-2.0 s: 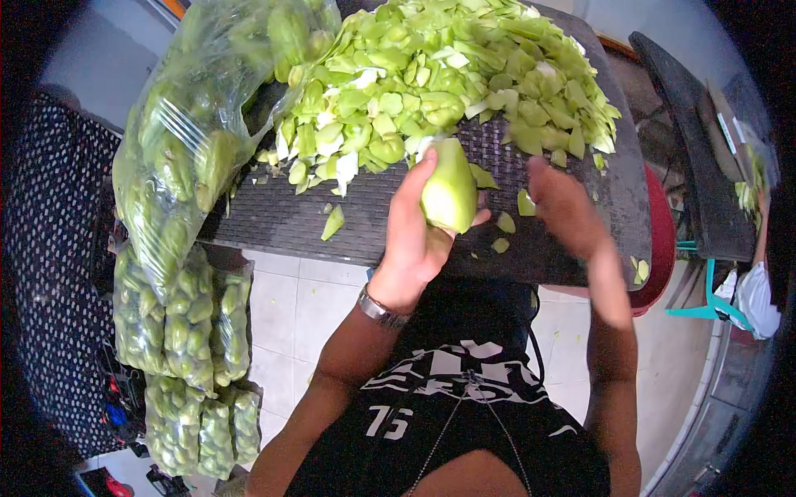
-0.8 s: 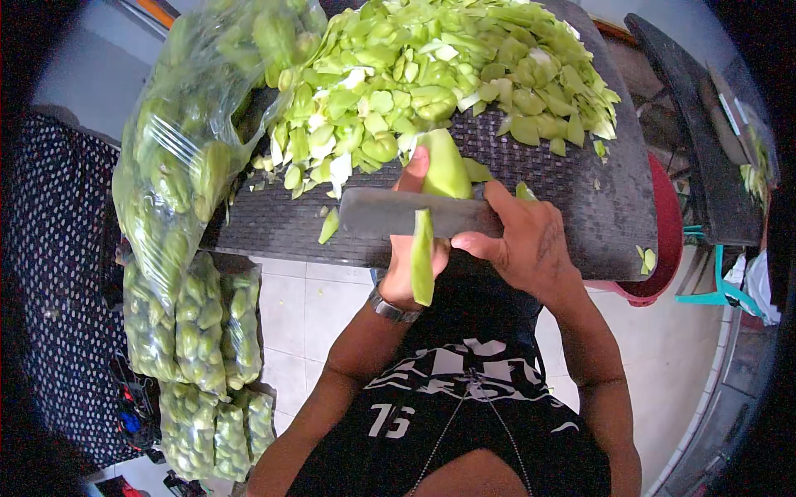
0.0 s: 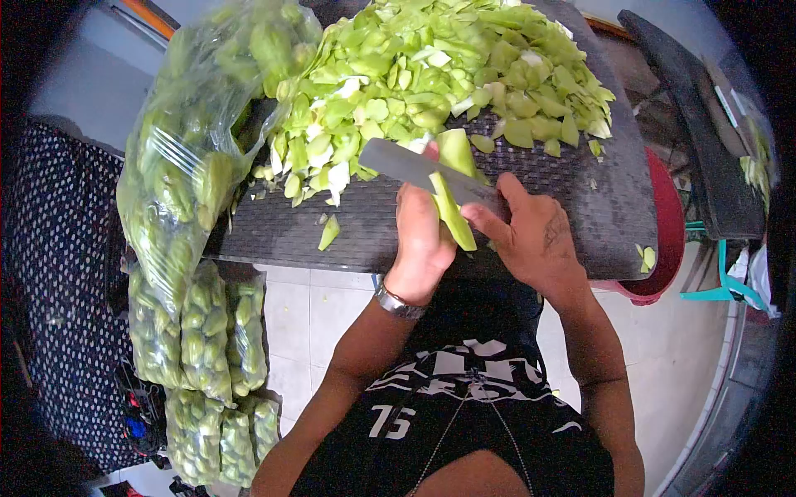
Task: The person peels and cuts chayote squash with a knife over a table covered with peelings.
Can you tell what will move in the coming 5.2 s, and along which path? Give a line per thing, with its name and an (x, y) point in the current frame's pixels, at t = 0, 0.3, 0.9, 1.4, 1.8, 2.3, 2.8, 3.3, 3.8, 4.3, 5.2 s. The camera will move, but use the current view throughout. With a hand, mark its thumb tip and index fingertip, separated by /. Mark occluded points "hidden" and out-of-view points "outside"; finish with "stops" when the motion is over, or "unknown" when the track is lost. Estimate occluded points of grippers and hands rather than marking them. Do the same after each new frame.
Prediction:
pale green chayote squash: (456, 169) (454, 196) (438, 186) (452, 190) (455, 199) (457, 190) (461, 194) (457, 191) (443, 206) (443, 213) (442, 183)
wide-bladed knife with black handle: (454, 185) (491, 131) (466, 160) (443, 236) (509, 142) (451, 227) (448, 236) (450, 233) (488, 182) (508, 136) (438, 238)
left hand: (426, 151)/(448, 146) (427, 159)/(461, 157) (407, 149)/(442, 151) (424, 153)/(459, 167) (433, 156)/(466, 164) (431, 154)/(472, 172) (438, 157)/(475, 174) (433, 159)/(471, 165) (418, 167)/(456, 166) (407, 169)/(454, 164) (409, 163)/(448, 152)
right hand: (464, 212)/(503, 209) (504, 155)/(530, 161) (490, 192)/(513, 197) (450, 268)/(493, 207) (522, 168)/(527, 209) (458, 260)/(506, 222) (460, 268)/(503, 220) (466, 256)/(505, 209) (507, 211)/(529, 191) (526, 168)/(540, 156) (454, 270)/(479, 170)

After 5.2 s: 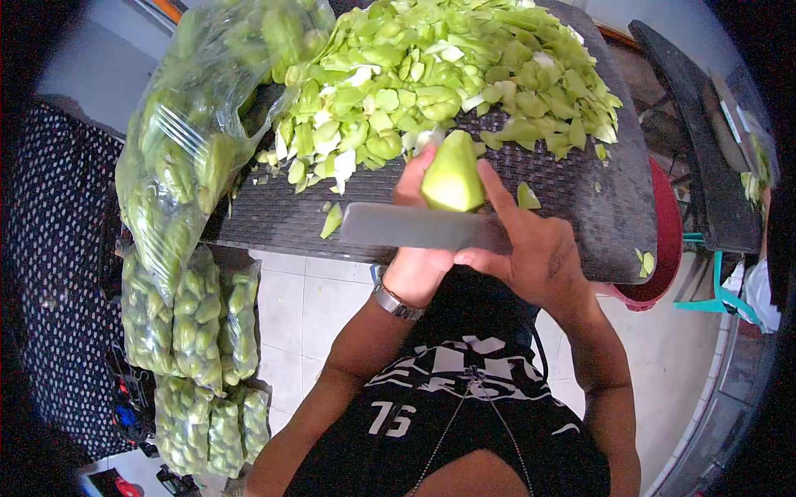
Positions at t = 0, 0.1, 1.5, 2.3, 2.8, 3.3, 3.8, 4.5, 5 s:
pale green chayote squash: (453, 175) (453, 177) (461, 170) (452, 178) (445, 185) (456, 179) (456, 195) (463, 179) (471, 192)
wide-bladed knife with black handle: (448, 230) (447, 231) (458, 204) (536, 164) (585, 155) (457, 218) (555, 139) (459, 224) (539, 138)
left hand: (421, 153)/(460, 145) (421, 153)/(460, 145) (432, 146)/(465, 144) (430, 145)/(461, 146) (425, 148)/(453, 146) (431, 152)/(464, 152) (422, 151)/(471, 157) (431, 152)/(467, 154) (442, 151)/(488, 160)
right hand: (462, 262)/(491, 164) (463, 267)/(490, 169) (474, 228)/(503, 148) (557, 141)/(505, 197) (605, 130)/(567, 161) (469, 250)/(506, 214) (566, 124)/(548, 174) (473, 255)/(508, 222) (539, 158)/(538, 196)

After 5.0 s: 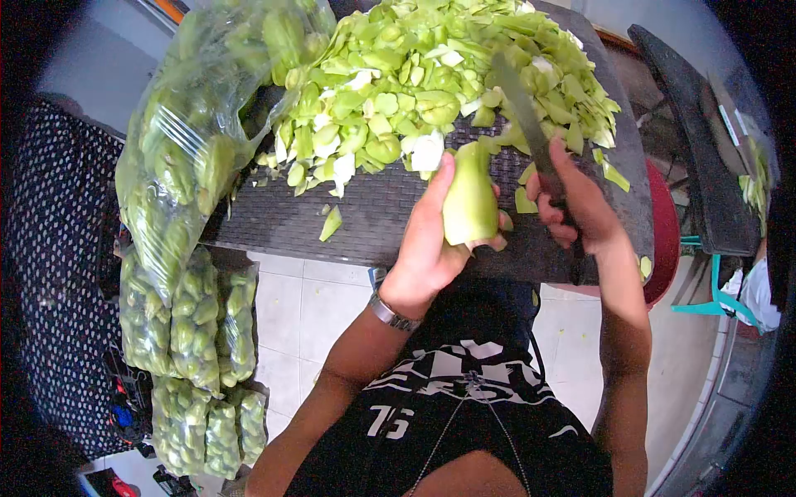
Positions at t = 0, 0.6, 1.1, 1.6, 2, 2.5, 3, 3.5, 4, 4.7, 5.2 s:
pale green chayote squash: (469, 196) (458, 217) (453, 189) (458, 195) (456, 198) (445, 229) (427, 193) (452, 175) (459, 176) (459, 203) (438, 165)
wide-bladed knife with black handle: (537, 143) (518, 140) (454, 233) (453, 247) (471, 230) (486, 213) (577, 183) (447, 230) (447, 223) (495, 166) (529, 156)
left hand: (441, 156)/(486, 164) (431, 171)/(477, 185) (421, 158)/(463, 165) (424, 159)/(474, 169) (419, 165)/(464, 174) (407, 195)/(438, 175) (397, 161)/(443, 165) (411, 156)/(451, 148) (428, 161)/(455, 145) (436, 161)/(473, 169) (470, 163)/(443, 145)
right hand: (537, 163)/(536, 200) (534, 171)/(547, 174) (472, 265)/(508, 236) (469, 276)/(498, 225) (482, 261)/(517, 224) (498, 238)/(531, 211) (574, 166)/(569, 194) (463, 265)/(503, 220) (464, 255)/(507, 216) (519, 201)/(541, 189) (550, 160)/(522, 214)

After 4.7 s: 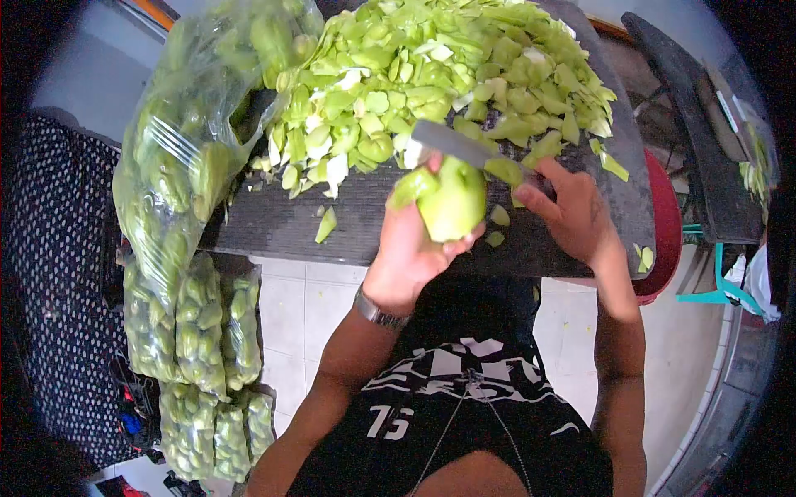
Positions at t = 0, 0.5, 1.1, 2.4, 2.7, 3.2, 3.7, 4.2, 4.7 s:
pale green chayote squash: (451, 200) (429, 162) (455, 163) (429, 180) (434, 185) (436, 196) (443, 200) (443, 207) (439, 201)
wide-bladed knife with black handle: (488, 160) (521, 149) (450, 196) (544, 216) (513, 178) (492, 177) (487, 180) (489, 203) (488, 203)
left hand: (427, 158)/(465, 165) (461, 159)/(433, 141) (418, 135)/(463, 140) (402, 155)/(448, 150) (436, 195)/(456, 160) (440, 213)/(458, 173) (442, 211)/(459, 182) (442, 221)/(460, 191) (440, 204)/(459, 191)
right hand: (513, 196)/(536, 182) (543, 152)/(516, 208) (465, 231)/(505, 198) (568, 276)/(526, 271) (516, 221)/(519, 177) (503, 222)/(505, 154) (499, 231)/(498, 164) (510, 236)/(499, 184) (507, 232)/(499, 182)

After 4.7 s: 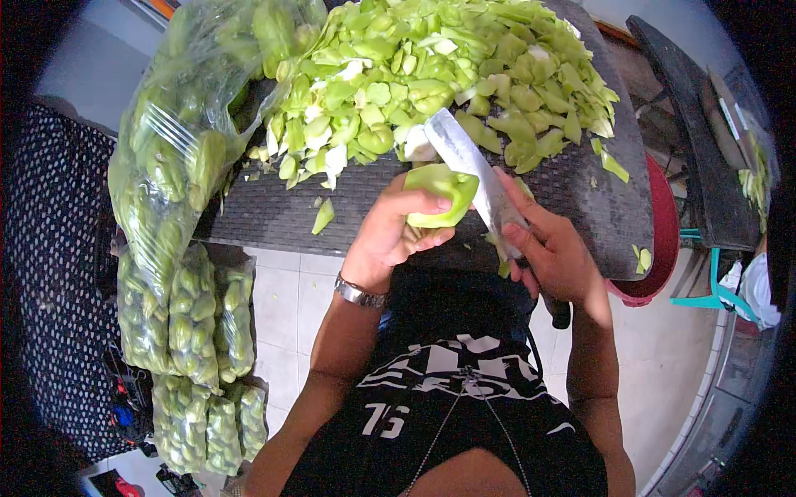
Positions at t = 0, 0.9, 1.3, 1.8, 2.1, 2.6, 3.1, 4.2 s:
pale green chayote squash: (440, 195) (424, 161) (425, 185) (433, 177) (457, 173) (460, 166) (461, 173) (463, 175)
wide-bladed knife with black handle: (490, 199) (544, 149) (534, 145) (502, 153) (459, 179) (458, 169) (436, 180) (429, 180)
left hand: (442, 198)/(461, 185) (399, 149)/(434, 140) (406, 151)/(439, 151) (404, 136)/(439, 140) (426, 130)/(453, 133) (430, 122)/(450, 123) (421, 125)/(438, 129) (414, 127)/(467, 132)
right hand: (508, 228)/(501, 177) (540, 185)/(558, 144) (533, 191)/(540, 200) (514, 210)/(503, 209) (486, 225)/(498, 170) (484, 216)/(497, 150) (478, 222)/(491, 136) (472, 238)/(487, 156)

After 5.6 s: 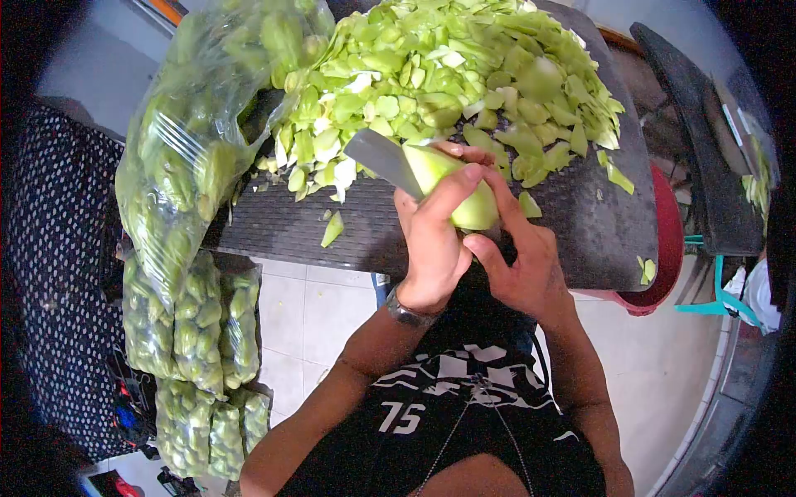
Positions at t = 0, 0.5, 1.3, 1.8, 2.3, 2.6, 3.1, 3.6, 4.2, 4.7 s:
pale green chayote squash: (455, 189) (453, 192) (445, 204) (448, 211) (444, 188) (458, 181) (440, 204) (432, 204) (456, 226) (457, 229)
wide-bladed knife with black handle: (420, 180) (417, 185) (407, 198) (414, 207) (412, 183) (457, 167) (432, 201) (416, 204) (420, 222) (416, 234)
left hand: (472, 168)/(460, 149) (468, 170)/(478, 153) (460, 200)/(465, 160) (433, 196)/(459, 172) (474, 202)/(447, 160) (483, 220)/(455, 164) (453, 181)/(469, 168) (445, 176)/(449, 177) (368, 212)/(471, 174) (428, 248)/(464, 175)
right hand: (471, 240)/(492, 166) (472, 239)/(492, 166) (467, 249)/(492, 169) (476, 257)/(505, 185) (473, 241)/(492, 161) (487, 227)/(481, 191) (471, 235)/(476, 198) (460, 239)/(479, 188) (484, 267)/(505, 179) (493, 265)/(492, 171)

